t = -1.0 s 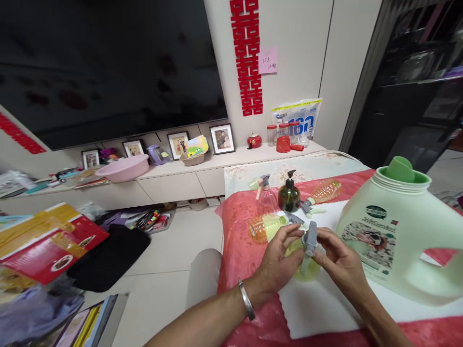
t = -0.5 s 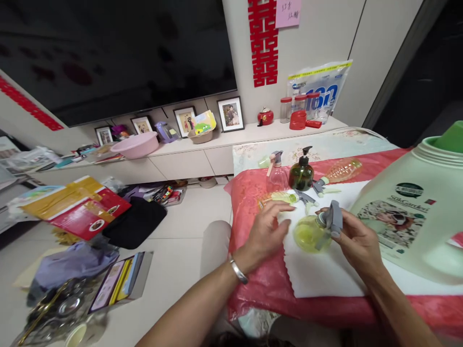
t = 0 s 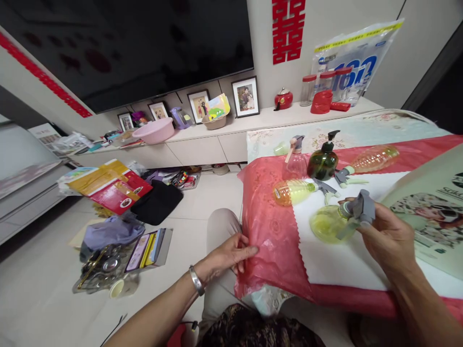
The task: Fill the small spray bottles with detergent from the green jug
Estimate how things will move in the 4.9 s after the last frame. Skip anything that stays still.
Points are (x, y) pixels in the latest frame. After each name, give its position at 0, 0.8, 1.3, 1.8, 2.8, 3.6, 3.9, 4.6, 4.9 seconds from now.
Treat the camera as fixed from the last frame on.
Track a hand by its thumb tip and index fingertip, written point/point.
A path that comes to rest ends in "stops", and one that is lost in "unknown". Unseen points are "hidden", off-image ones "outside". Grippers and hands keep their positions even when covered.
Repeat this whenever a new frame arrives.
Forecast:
red plastic table sheet: (269, 236) (275, 231) (273, 233) (272, 228) (271, 232) (280, 232) (274, 215) stops
left hand: (259, 246)/(249, 246) (267, 254)/(261, 253) (276, 191)/(265, 191) (270, 160)/(271, 165) (272, 178)/(270, 169) (274, 263)/(273, 245) (257, 241)/(263, 225) (310, 245)/(310, 208) (351, 242)/(341, 201)

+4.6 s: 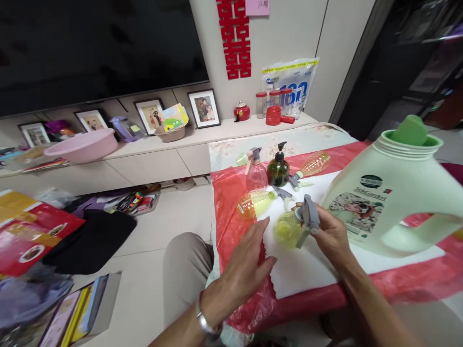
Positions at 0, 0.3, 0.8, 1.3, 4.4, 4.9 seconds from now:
round yellow spray bottle with grey trigger: (292, 227) (297, 227) (292, 225) (293, 227) (290, 215) (293, 218)
left hand: (273, 259)/(269, 218) (306, 244)/(295, 206) (305, 247)/(289, 209) (307, 247)/(291, 209) (316, 225)/(294, 208) (302, 221)/(291, 199)
right hand: (304, 225)/(297, 210) (302, 224)/(301, 209) (300, 226)/(301, 193) (300, 223)/(307, 189) unknown

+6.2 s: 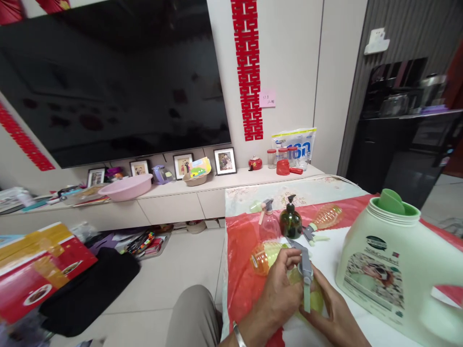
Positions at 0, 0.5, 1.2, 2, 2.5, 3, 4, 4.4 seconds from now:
left hand: (322, 286)/(303, 257) (310, 280)/(300, 261) (313, 277)/(302, 258) (317, 284)/(302, 255) (321, 286)/(300, 254) (316, 284)/(300, 261) (315, 283)/(302, 263) (296, 273)/(295, 257)
right hand: (300, 301)/(302, 262) (299, 315)/(300, 256) (295, 302)/(303, 259) (297, 302)/(303, 257) (297, 303)/(303, 258) (296, 304)/(301, 260) (298, 306)/(305, 257) (302, 302)/(308, 257)

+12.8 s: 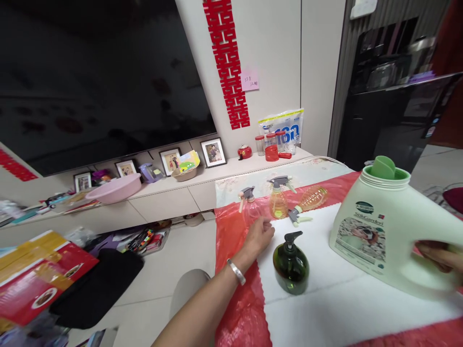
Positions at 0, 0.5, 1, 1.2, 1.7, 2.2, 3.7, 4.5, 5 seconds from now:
large green detergent jug: hidden (391, 233) (394, 229) (386, 223) (360, 222) (339, 218) stops
dark green round bottle: (291, 268) (291, 268) (291, 268) (291, 268) (288, 259) (284, 255) (286, 259) (288, 260) (284, 257)
black pump head with tube: (291, 242) (291, 242) (291, 242) (291, 242) (286, 233) (284, 230) (282, 238) (297, 230) hidden

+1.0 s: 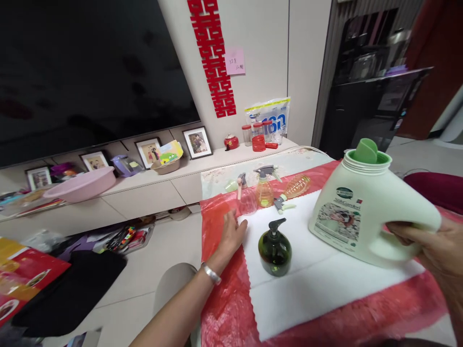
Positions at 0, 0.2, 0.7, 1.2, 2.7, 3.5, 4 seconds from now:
large green detergent jug: (369, 212) (363, 207) (339, 207) (321, 204) stops
dark green round bottle: (275, 253) (275, 253) (273, 246) (269, 242) (270, 246) (272, 246) (269, 244)
black pump head with tube: (275, 228) (275, 228) (271, 222) (269, 218) (267, 227) (281, 218) hidden
left hand: (247, 220)/(240, 210) (258, 235)/(254, 223) (285, 264)/(265, 227) (283, 260)/(260, 226) (285, 263)/(263, 227) (286, 266)/(262, 228) (282, 262)/(257, 227)
right hand: (385, 229)/(396, 221) (380, 225)/(392, 219) (355, 218)/(361, 216) unknown

